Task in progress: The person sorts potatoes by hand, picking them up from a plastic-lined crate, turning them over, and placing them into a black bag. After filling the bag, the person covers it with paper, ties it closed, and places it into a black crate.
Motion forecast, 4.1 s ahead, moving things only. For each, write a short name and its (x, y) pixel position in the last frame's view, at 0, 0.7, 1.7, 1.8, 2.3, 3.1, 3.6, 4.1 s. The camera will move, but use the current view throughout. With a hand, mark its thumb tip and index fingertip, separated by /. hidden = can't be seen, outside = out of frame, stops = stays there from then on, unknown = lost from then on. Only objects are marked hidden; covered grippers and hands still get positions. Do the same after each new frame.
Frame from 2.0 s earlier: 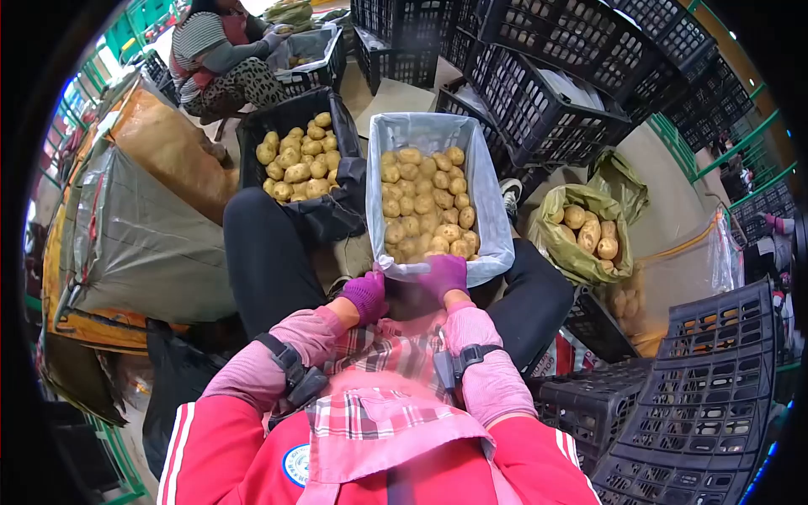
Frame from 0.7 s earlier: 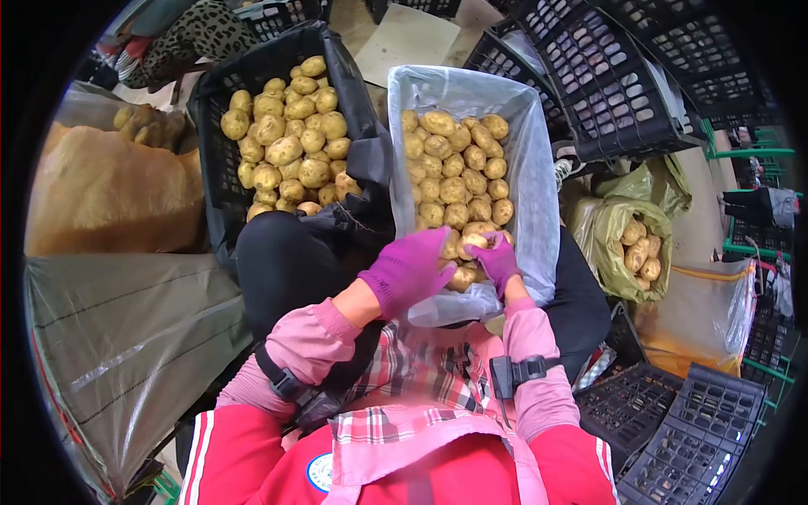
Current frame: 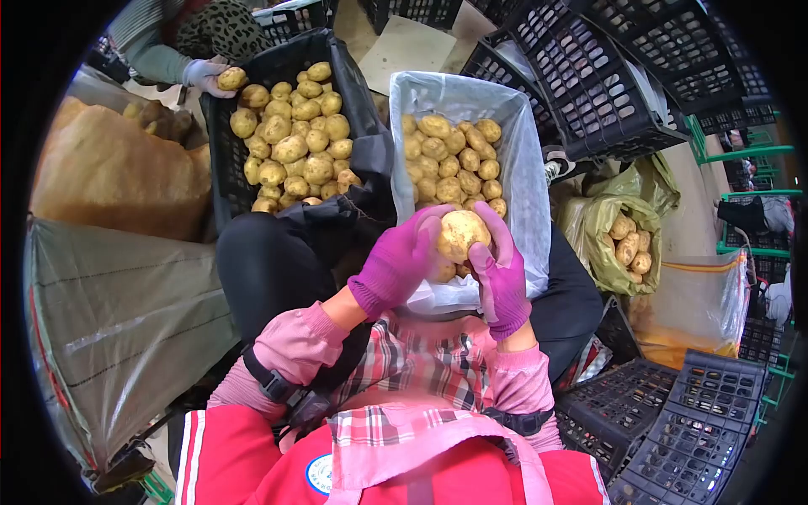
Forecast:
round yellow potato: (462, 235) (441, 242) (438, 247) (436, 246) (321, 173) hidden hidden hidden
oval blotchy potato: hidden hidden hidden hidden (474, 230) (442, 231) (431, 241) (324, 157)
left hand: (440, 225)/(441, 196) (432, 269)/(433, 211) (437, 272)/(439, 216) (436, 273)/(438, 217) (345, 185)/(316, 152) (422, 217)/(437, 219) (416, 236)/(441, 222) (313, 173)/(332, 167)
right hand: (476, 243)/(479, 208) (458, 243)/(459, 209) (445, 254)/(446, 216) (444, 256)/(444, 216) (480, 236)/(485, 216) (454, 255)/(457, 208) (438, 248)/(453, 216) (480, 248)/(487, 229)

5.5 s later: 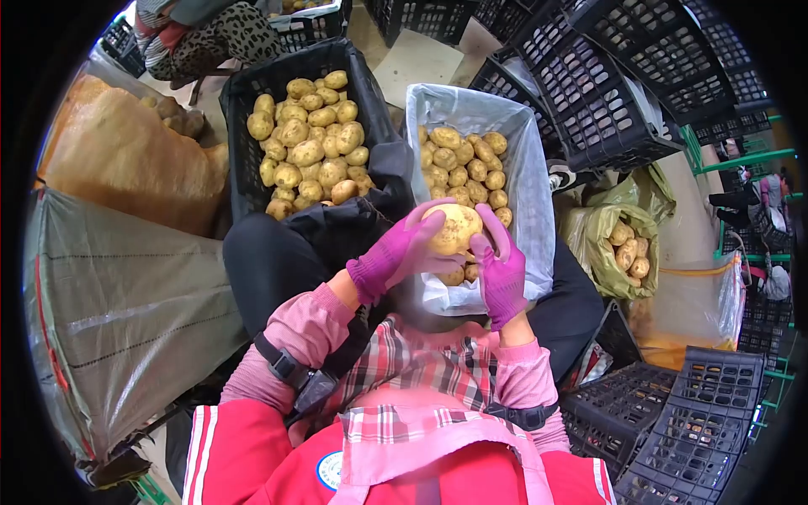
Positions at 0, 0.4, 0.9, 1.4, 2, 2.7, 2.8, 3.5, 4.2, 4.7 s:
large pale yellow potato: (452, 229) (332, 167) (332, 152) stops
round speckled potato: hidden (484, 215) (457, 195) (464, 200) (452, 226) hidden hidden hidden hidden hidden
smooth yellow potato: hidden hidden hidden hidden hidden (440, 191) (440, 190) (453, 216) hidden hidden
left hand: (440, 208)/(457, 207) (354, 178)/(370, 177) (447, 219)/(451, 223) (452, 212)/(446, 196) (451, 236)/(441, 197) (443, 219)/(447, 220) (444, 218)/(447, 220) (436, 202)/(457, 207) (390, 195)/(401, 192) (433, 212)/(439, 214)
right hand: (477, 236)/(486, 207) (493, 241)/(489, 229) (447, 209)/(454, 186) (491, 200)/(472, 179) (478, 217)/(465, 211) (437, 193)/(446, 187) (430, 190)/(441, 185) (442, 225)/(463, 191) (477, 211)/(482, 203) (453, 219)/(466, 209)

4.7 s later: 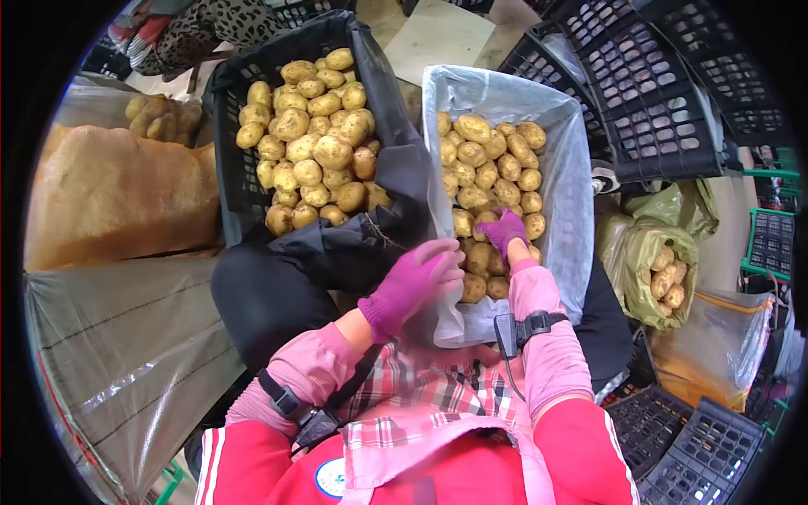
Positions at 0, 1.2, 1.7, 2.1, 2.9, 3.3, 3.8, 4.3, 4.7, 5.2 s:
round pale potato: (486, 223) (459, 287) hidden hidden hidden hidden hidden hidden hidden hidden
spotted yellow potato: hidden hidden (492, 238) (488, 237) (308, 172) (332, 157) (332, 157) (332, 157) hidden hidden
round yellow potato: hidden hidden hidden hidden hidden (516, 272) (466, 289) (443, 288) (331, 158) hidden
left hand: (448, 251)/(457, 245) (461, 309)/(453, 246) (418, 252)/(427, 226) (450, 268)/(459, 252) (289, 206)/(323, 187) (448, 260)/(452, 237) (448, 265)/(482, 263) (431, 298)/(439, 246) (340, 158)/(334, 139) (326, 128)/(318, 90)
right hand: (478, 226)/(493, 212) (481, 304)/(489, 259) (482, 249)/(496, 230) (489, 244)/(488, 217) (540, 256)/(539, 242) (507, 284)/(506, 265) (482, 311)/(489, 252) (482, 282)/(477, 260) (516, 270)/(509, 256) (503, 266)/(501, 255)

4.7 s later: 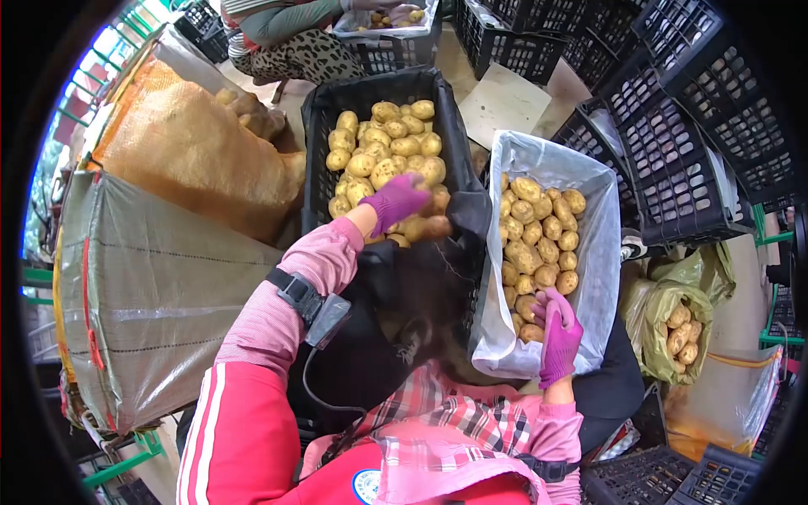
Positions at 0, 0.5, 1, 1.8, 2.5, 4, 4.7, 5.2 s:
small tan potato: hidden hidden hidden hidden (532, 228) (512, 356) (510, 380) (496, 382)
small blemished potato: hidden hidden hidden hidden hidden (510, 404) (533, 407) (522, 404)
left hand: (424, 190)/(419, 175) (408, 166)/(407, 131) (378, 155)/(358, 144) (507, 281)/(519, 248) (504, 283)/(511, 261) (514, 337)/(515, 332) (507, 361)/(529, 367) (485, 357)/(528, 381)
right hand: (553, 302)/(548, 292) (540, 307)/(539, 298) (527, 309)/(528, 299) (516, 203)/(534, 208) (519, 235)/(540, 224) (506, 390)/(521, 327) (551, 387)/(546, 361) (560, 404)/(564, 370)

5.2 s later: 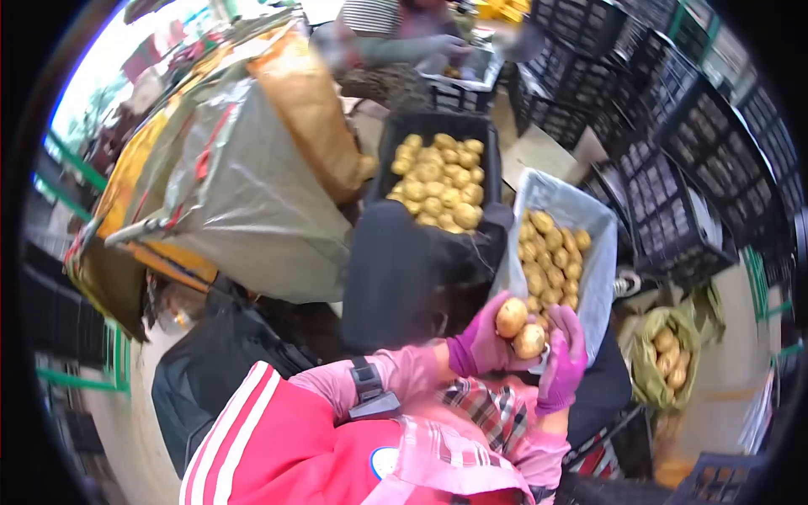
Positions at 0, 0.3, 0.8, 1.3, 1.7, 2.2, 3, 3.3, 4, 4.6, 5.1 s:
small tan potato: (510, 317) (412, 223) hidden hidden hidden hidden hidden hidden hidden hidden hidden
small blemished potato: (529, 341) (452, 235) hidden hidden hidden hidden hidden hidden hidden hidden hidden
oval yellow potato: hidden hidden hidden hidden hidden (503, 288) (527, 262) (522, 263) (452, 203) hidden hidden
left hand: (504, 292)/(536, 319) (399, 205)/(444, 212) (269, 122)/(306, 91) (525, 254)/(531, 250) (497, 295)/(502, 295) (496, 287)/(499, 289) (513, 279)/(529, 239) (516, 255)/(523, 253) (453, 211)/(462, 217) (510, 273)/(514, 272) (517, 269)/(517, 269)
right hand: (562, 330)/(565, 309) (529, 321)/(539, 306) (513, 336)/(516, 335) (501, 320)/(513, 312) (502, 315)/(498, 313) (493, 293)/(502, 278) (529, 259)/(539, 256) (544, 264)/(544, 257) (556, 278)/(556, 272) (496, 314)/(498, 303) (539, 279)/(541, 268)

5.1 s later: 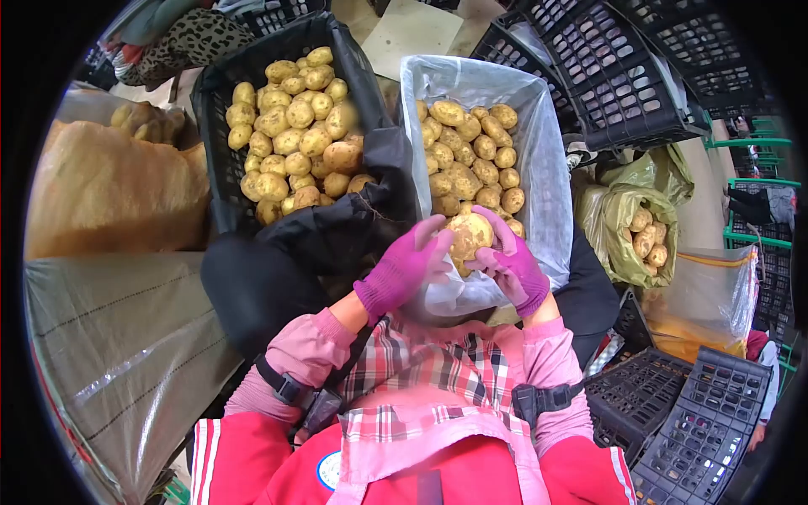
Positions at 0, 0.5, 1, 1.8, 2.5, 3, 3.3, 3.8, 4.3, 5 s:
round blotchy potato: (468, 236) (447, 251) (453, 244) (451, 251) (310, 182) hidden hidden hidden hidden hidden
large oval potato: hidden hidden hidden hidden (462, 261) (462, 261) (458, 256) (478, 234) (494, 258) (444, 249)
left hand: (444, 236)/(442, 221) (451, 274)/(438, 223) (424, 214)/(464, 246) (426, 222)/(465, 260) (341, 183)/(316, 159) (357, 169)/(342, 139) (353, 167)/(347, 137) (359, 159)/(343, 138) (454, 239)/(457, 228) (428, 233)/(438, 220)
right hand: (482, 252)/(476, 215) (445, 278)/(461, 227) (452, 275)/(469, 217) (446, 274)/(461, 224) (483, 258)/(489, 229) (473, 240)/(476, 217) (446, 273)/(443, 254) (480, 223)/(474, 214) (533, 276)/(501, 212) (456, 259)/(475, 211)

